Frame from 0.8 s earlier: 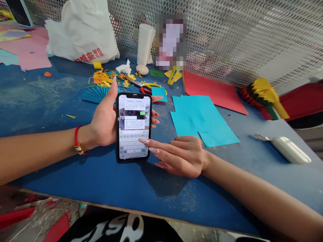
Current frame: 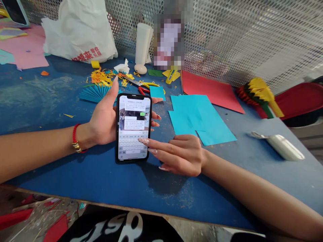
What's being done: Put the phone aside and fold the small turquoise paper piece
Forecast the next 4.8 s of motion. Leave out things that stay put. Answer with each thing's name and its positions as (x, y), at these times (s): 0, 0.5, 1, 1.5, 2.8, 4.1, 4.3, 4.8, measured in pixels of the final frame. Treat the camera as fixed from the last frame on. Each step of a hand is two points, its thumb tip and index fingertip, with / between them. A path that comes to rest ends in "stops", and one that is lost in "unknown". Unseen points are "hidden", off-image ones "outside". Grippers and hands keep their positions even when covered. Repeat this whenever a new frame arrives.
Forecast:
left hand: (119, 76)/(159, 101) (116, 73)/(160, 101) (124, 75)/(160, 101) (115, 77)/(160, 98) (107, 79)/(160, 98) (124, 77)/(161, 98) (120, 79)/(160, 99) (107, 77)/(162, 97)
right hand: (154, 168)/(152, 156) (153, 169)/(152, 158) (152, 166)/(153, 158) (148, 171)/(142, 157) (136, 193)/(130, 156) (138, 183)/(139, 169) (137, 185)/(138, 166) (137, 191)/(136, 162)

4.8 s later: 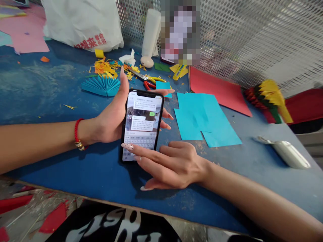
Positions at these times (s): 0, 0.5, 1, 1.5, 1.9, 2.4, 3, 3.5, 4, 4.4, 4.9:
left hand: (112, 65)/(172, 92) (110, 69)/(173, 92) (113, 66)/(171, 94) (112, 69)/(171, 94) (124, 65)/(170, 94) (131, 67)/(170, 94) (126, 67)/(171, 94) (125, 66)/(172, 94) (119, 65)/(171, 94) (115, 65)/(170, 93) (114, 62)/(170, 93)
right hand: (140, 191)/(139, 160) (141, 186)/(142, 158) (142, 197)/(142, 168) (142, 196)/(143, 167) (142, 195)/(143, 168) (144, 196)/(145, 168) (143, 189)/(146, 161) (141, 193)/(143, 163) (138, 192)/(137, 160) (154, 181)/(155, 154) (154, 179)/(154, 155)

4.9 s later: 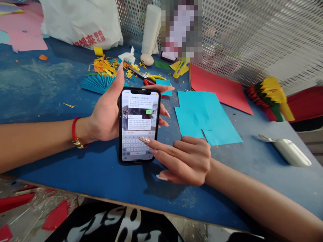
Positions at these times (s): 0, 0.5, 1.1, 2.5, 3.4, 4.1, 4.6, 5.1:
left hand: (113, 60)/(170, 90) (115, 65)/(172, 91) (121, 57)/(172, 92) (117, 57)/(171, 90) (121, 54)/(171, 90) (121, 53)/(171, 90) (119, 56)/(170, 90) (125, 51)/(170, 91)
right hand: (155, 177)/(155, 153) (138, 190)/(140, 161) (135, 190)/(132, 157) (154, 185)/(152, 163) (149, 180)/(150, 154) (143, 179)/(144, 162) (149, 174)/(150, 153) (147, 167)/(148, 155)

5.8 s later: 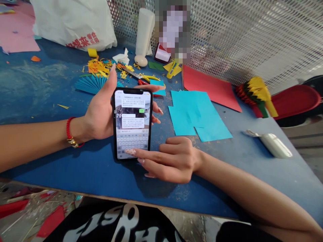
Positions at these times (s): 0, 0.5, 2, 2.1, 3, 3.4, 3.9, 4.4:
left hand: (118, 53)/(162, 90) (118, 56)/(163, 90) (130, 61)/(164, 93) (130, 63)/(164, 93) (132, 70)/(162, 95) (133, 72)/(159, 94) (130, 77)/(160, 93) (128, 107)/(158, 93)
right hand: (144, 170)/(145, 161) (143, 167)/(145, 160) (161, 169)/(155, 148) (157, 169)/(153, 149) (152, 173)/(149, 147) (160, 180)/(153, 161) (164, 197)/(160, 173) (162, 198)/(155, 169)

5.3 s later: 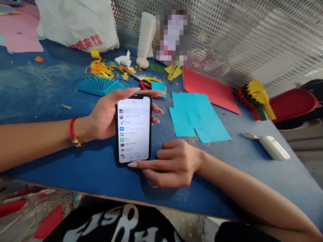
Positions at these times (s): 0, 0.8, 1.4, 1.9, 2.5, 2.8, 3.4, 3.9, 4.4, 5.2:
black smartphone: (134, 130) (136, 133) (131, 138) (124, 147) (237, 49) (205, 56) (204, 57) (211, 55) (218, 56) (218, 56)
left hand: (142, 87)/(162, 95) (138, 82)/(158, 96) (132, 80)/(154, 96) (128, 79)/(152, 94) (140, 120)/(150, 104) (134, 126)/(144, 112) (138, 119)/(127, 107) (133, 117)/(123, 105) (142, 100)/(124, 106) (143, 104)/(132, 110)
right hand: (147, 178)/(148, 171) (164, 150)/(156, 137) (161, 183)/(149, 166) (145, 132)/(147, 133) (223, 57)/(203, 74) (206, 59)/(206, 62) (200, 55)/(204, 57) (210, 43)/(217, 41) (126, 102)/(136, 110) (138, 111)/(140, 113)

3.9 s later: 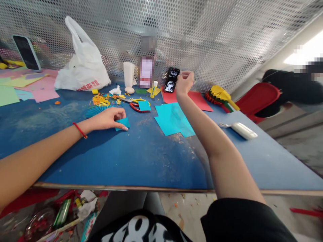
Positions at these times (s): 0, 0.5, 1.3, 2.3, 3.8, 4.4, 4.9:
small turquoise paper piece: (123, 124) (124, 123) (127, 126) (126, 115) (129, 123) (132, 124) (133, 124)
left hand: (129, 129)/(120, 122) (132, 115)/(121, 122) (133, 117)/(127, 123) (132, 115)/(123, 124) (129, 122)/(120, 126) (128, 126)/(130, 119) (130, 127)/(131, 119)
right hand: (170, 74)/(174, 71) (122, 118)/(130, 123) (130, 122)/(133, 124) (129, 119)/(136, 117) (129, 117)/(139, 123) (135, 118)/(138, 124) (137, 120)/(137, 124)

